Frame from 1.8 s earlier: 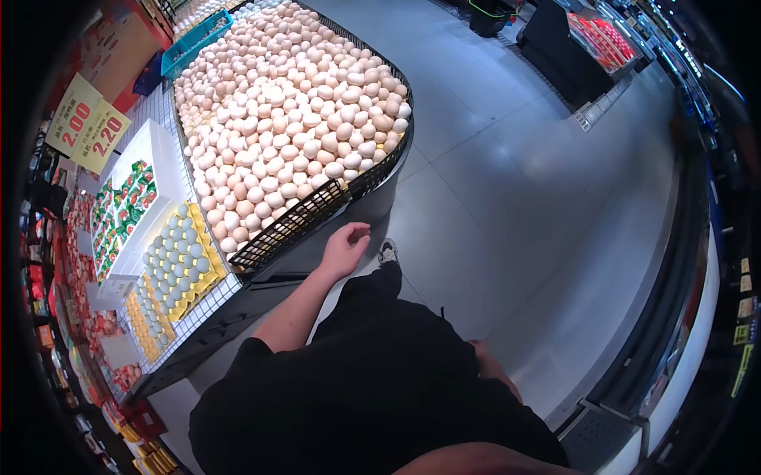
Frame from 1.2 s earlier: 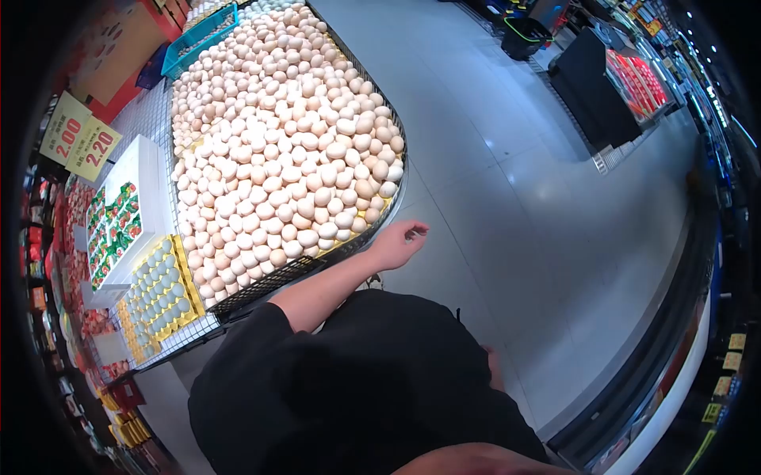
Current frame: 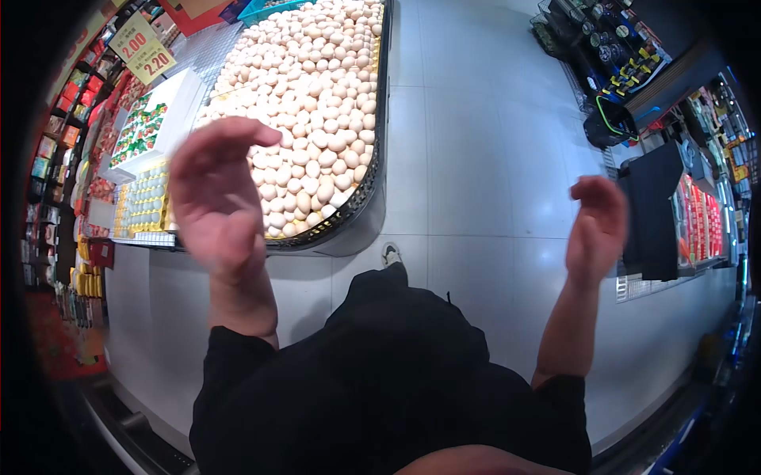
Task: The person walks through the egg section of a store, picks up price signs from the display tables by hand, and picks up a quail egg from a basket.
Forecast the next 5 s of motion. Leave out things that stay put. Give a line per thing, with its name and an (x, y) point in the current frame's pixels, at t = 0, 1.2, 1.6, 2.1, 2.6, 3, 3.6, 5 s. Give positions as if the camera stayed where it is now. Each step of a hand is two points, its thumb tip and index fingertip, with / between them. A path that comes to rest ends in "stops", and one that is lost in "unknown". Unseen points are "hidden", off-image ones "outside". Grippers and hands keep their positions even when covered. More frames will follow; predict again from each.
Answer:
left hand: (251, 221)/(222, 130) outside outside outside outside outside outside outside
right hand: (580, 226)/(591, 182) outside outside outside outside outside outside (492, 63)/(494, 66)

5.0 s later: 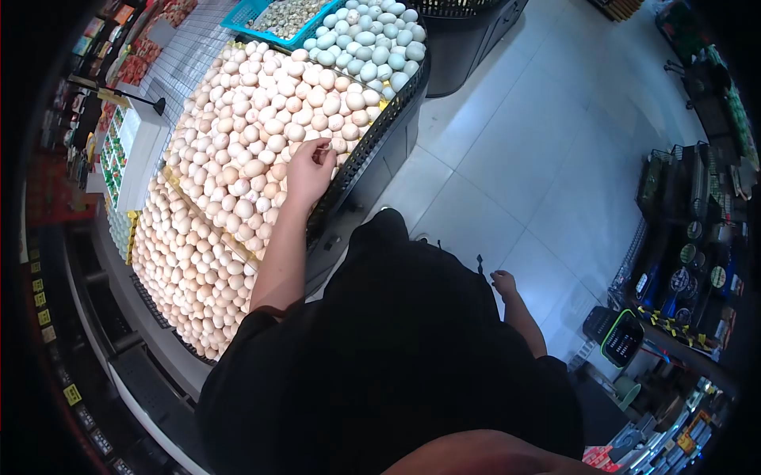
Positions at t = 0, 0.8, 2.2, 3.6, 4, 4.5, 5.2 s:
left hand: (333, 152)/(327, 143) (326, 11)/(305, 10) (394, 73)/(385, 69) (394, 51)/(383, 53) (404, 42)/(393, 45) (401, 38)/(391, 39) (398, 31)/(388, 32)
right hand: (491, 274)/(493, 273) (515, 177)/(517, 178) (482, 62)/(484, 66) outside outside outside outside

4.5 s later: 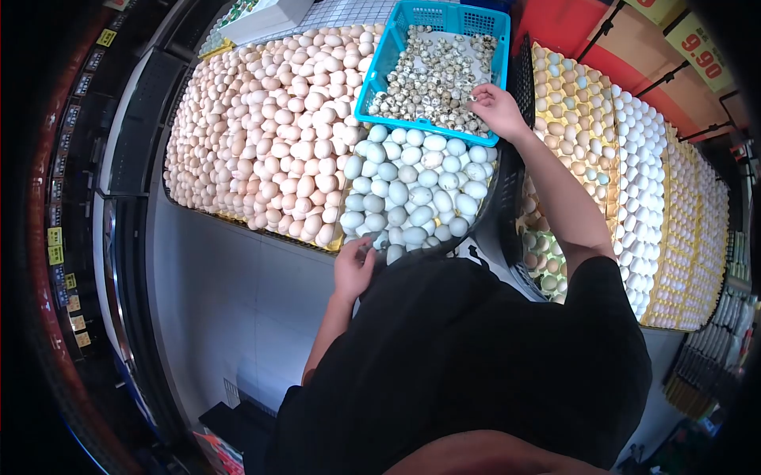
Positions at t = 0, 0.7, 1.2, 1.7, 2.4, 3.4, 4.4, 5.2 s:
quail egg with dark spots: (473, 97) (506, 148) (470, 170) (505, 85) (470, 117) hidden hidden hidden
left hand: (373, 252)/(368, 241) (382, 244)/(379, 233) (386, 244)/(383, 233) (380, 249)/(378, 238) (382, 255)/(378, 243) (378, 252)/(375, 241) (377, 257)/(373, 247) (390, 248)/(388, 237)
right hand: (471, 105)/(472, 98) (517, 169)/(496, 124) (481, 187)/(465, 150) (501, 97)/(501, 83) (478, 130)/(475, 121) (481, 128)/(475, 122) (431, 118)/(435, 112) (539, 183)/(513, 140)

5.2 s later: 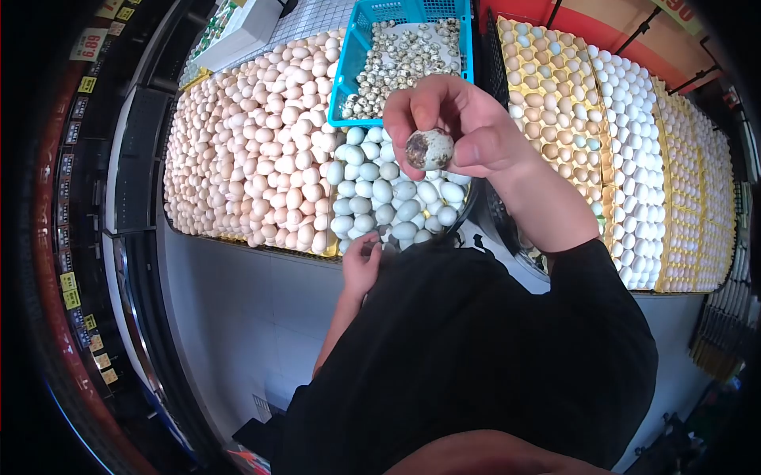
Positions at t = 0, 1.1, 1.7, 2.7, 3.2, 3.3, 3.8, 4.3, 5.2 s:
quail egg with a brown patch: (429, 150) (419, 59) (394, 95) hidden hidden hidden hidden hidden hidden
left hand: (379, 247)/(375, 236) (371, 252)/(367, 241) (353, 287)/(348, 280) (299, 343)/(297, 337) (308, 364)/(310, 361) (316, 366)/(320, 364) (307, 354)/(311, 353) (246, 316)/(248, 316) (222, 314)/(226, 314)
right hand: (461, 159)/(423, 119) (409, 65)/(413, 59) (396, 101)/(395, 93) (299, 229)/(299, 216) (246, 256)/(249, 250) (243, 255)/(242, 248) (219, 194)/(221, 183) (178, 195)/(183, 184) (167, 186)/(171, 170)

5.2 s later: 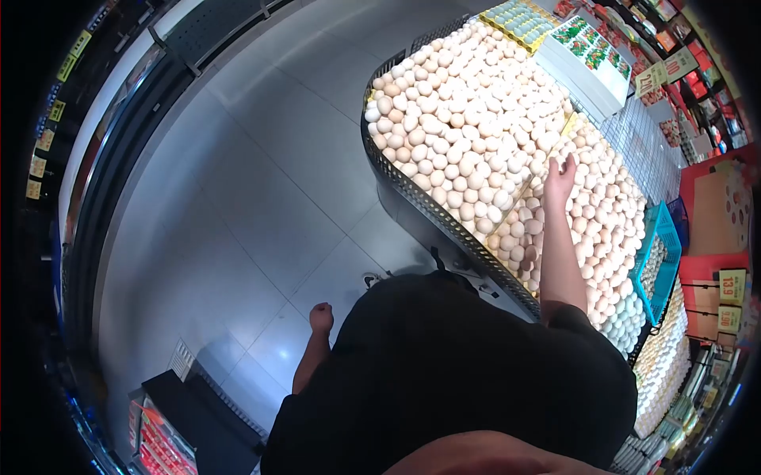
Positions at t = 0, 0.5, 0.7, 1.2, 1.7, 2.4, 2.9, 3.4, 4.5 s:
left hand: (329, 305)/(328, 306) (306, 314)/(306, 318) (306, 308)/(304, 313) (259, 227)/(259, 230) (250, 175)/(249, 180) (264, 103)/(263, 106) (302, 50)/(300, 53) (342, 26)/(341, 29) (370, 9)/(368, 11)
right hand: (553, 159)/(570, 156) (477, 137)/(479, 134) (471, 115)/(473, 113) (458, 46)/(462, 46) (434, 34)/(441, 36) (438, 35)/(445, 40) (558, 97)/(563, 116) outside outside

